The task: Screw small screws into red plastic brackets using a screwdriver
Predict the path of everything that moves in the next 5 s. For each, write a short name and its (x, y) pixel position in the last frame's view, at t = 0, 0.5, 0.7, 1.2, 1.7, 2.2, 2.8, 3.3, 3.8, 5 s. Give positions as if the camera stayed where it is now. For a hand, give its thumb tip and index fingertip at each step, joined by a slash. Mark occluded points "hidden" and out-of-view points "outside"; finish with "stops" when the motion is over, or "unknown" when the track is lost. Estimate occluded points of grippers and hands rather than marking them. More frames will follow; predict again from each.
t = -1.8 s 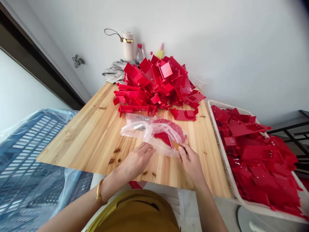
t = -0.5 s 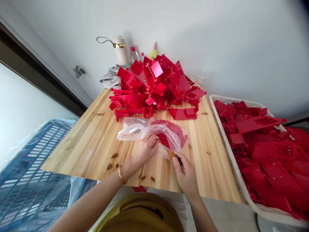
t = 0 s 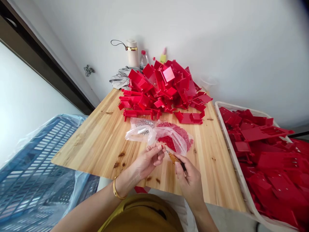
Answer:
screwdriver with amber and black handle: (174, 159) (168, 160) (167, 155) (150, 136) (156, 136) (158, 152) (153, 151) (152, 151) (157, 151) (146, 146)
red plastic bracket: (138, 114) (138, 114) (138, 114) (138, 114) (138, 114) (138, 114) (138, 114) (138, 114) (138, 113) (141, 131)
left hand: (163, 146)/(163, 149) (160, 149)/(161, 150) (145, 138)/(149, 137) (138, 143)/(148, 133) (140, 137)/(145, 135) (144, 137)/(147, 137) (146, 138)/(147, 138) (144, 140)/(147, 141) (136, 117)/(137, 111) (136, 144)/(137, 135)
right hand: (177, 163)/(173, 157) (168, 163)/(167, 153) (166, 160)/(165, 151) (150, 139)/(148, 134) (155, 140)/(154, 134) (157, 154)/(155, 147) (153, 155)/(151, 146) (153, 156)/(151, 147) (156, 155)/(154, 146) (148, 151)/(144, 143)

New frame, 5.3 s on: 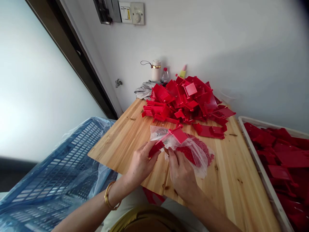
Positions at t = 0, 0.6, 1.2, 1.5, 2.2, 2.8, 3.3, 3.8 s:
screwdriver with amber and black handle: (167, 151) (159, 150) (181, 175) (201, 172) (194, 169) (186, 168) (184, 162) (182, 163)
red plastic bracket: (165, 140) (159, 140) (134, 123) stops
left hand: (159, 152)/(162, 144) (152, 148)/(155, 140) (137, 125)/(139, 117) (182, 153)/(184, 155) (189, 152)/(188, 155) (182, 153)/(181, 156) (161, 144)/(164, 144) (163, 144)/(164, 146)
right hand: (173, 159)/(166, 149) (159, 151)/(157, 151) (181, 177)/(177, 170) (200, 175)/(197, 169) (194, 173)/(191, 165) (186, 170)/(184, 162) (183, 165)/(182, 157) (181, 165)/(179, 158)

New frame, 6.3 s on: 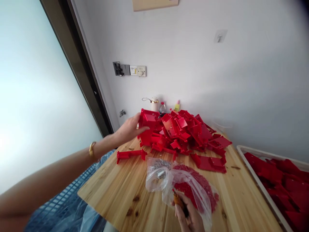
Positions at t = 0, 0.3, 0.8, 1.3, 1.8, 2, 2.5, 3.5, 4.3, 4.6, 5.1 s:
screwdriver with amber and black handle: (179, 201) (167, 187) (162, 192) (161, 193) (161, 188) (154, 193) (152, 222) (201, 228) (187, 210) (188, 208) (191, 209)
red plastic bracket: (150, 120) (151, 170) (153, 182) (154, 185) (155, 184) (151, 179) (127, 163) stops
left hand: (149, 128)/(147, 120) (153, 168)/(153, 158) (153, 175)/(156, 168) (153, 186)/(154, 173) (151, 184)/(156, 168) (145, 187)/(152, 175) (128, 165)/(136, 162) (182, 189)/(182, 192) (183, 196)/(184, 199) (164, 187)/(168, 187) (162, 178)/(163, 179)
right hand: (178, 204)/(174, 195) (167, 193)/(164, 183) (162, 198)/(159, 189) (165, 199)/(160, 189) (165, 194)/(158, 189) (153, 190)/(150, 196) (151, 225)/(148, 228) (202, 231)/(195, 222) (188, 216)/(185, 203) (187, 212)/(184, 205) (188, 211)/(187, 204)

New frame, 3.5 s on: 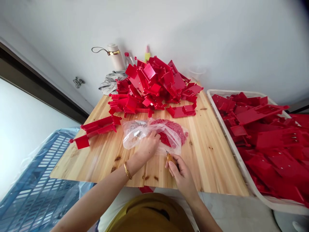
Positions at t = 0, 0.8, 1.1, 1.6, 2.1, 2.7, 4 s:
screwdriver with amber and black handle: (170, 159) (159, 153) (160, 151) (162, 151) (154, 156) (156, 163) (152, 168)
left hand: (157, 139)/(158, 141) (153, 145)/(155, 146) (138, 143)/(142, 142) (137, 136)/(140, 137) (147, 147)/(148, 147) (141, 149)/(144, 149) (142, 165)/(143, 161)
right hand: (171, 161)/(167, 157) (159, 156)/(157, 149) (158, 154)/(157, 150) (159, 153)/(159, 148) (155, 158)/(152, 150) (155, 166)/(152, 157) (151, 172)/(147, 165)

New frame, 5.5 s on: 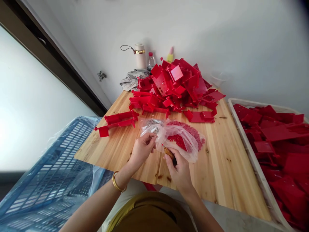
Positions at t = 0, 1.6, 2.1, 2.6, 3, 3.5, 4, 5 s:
screwdriver with amber and black handle: (168, 153) hidden hidden (177, 140) (165, 145) (163, 145) (163, 145) (148, 169)
red plastic bracket: hidden (179, 61) (166, 65) (151, 93) (153, 133) (155, 138) (152, 139) (119, 130)
left hand: (156, 137)/(157, 139) (173, 55)/(178, 52) (164, 61)/(166, 66) (139, 88)/(143, 93) (145, 136)/(150, 135) (150, 143)/(153, 139) (148, 144)/(151, 140) (114, 132)/(117, 131)

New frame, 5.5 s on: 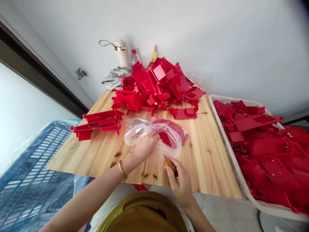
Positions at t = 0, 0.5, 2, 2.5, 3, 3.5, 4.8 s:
screwdriver with amber and black handle: (170, 164) (172, 157) (157, 149) (150, 148) (150, 149) (155, 150) (181, 147)
red plastic bracket: (143, 79) (143, 79) (143, 79) (143, 79) (143, 79) (143, 79) (169, 26)
left hand: (157, 138)/(160, 143) (161, 138)/(161, 139) (137, 136)/(138, 137) (140, 136)/(141, 136) (143, 140)/(145, 142) (148, 143)/(149, 140) (166, 14)/(164, 25)
right hand: (169, 168)/(167, 159) (171, 159)/(169, 153) (156, 151)/(154, 146) (149, 149)/(147, 144) (149, 152)/(147, 145) (155, 152)/(152, 146) (180, 148)/(177, 142)

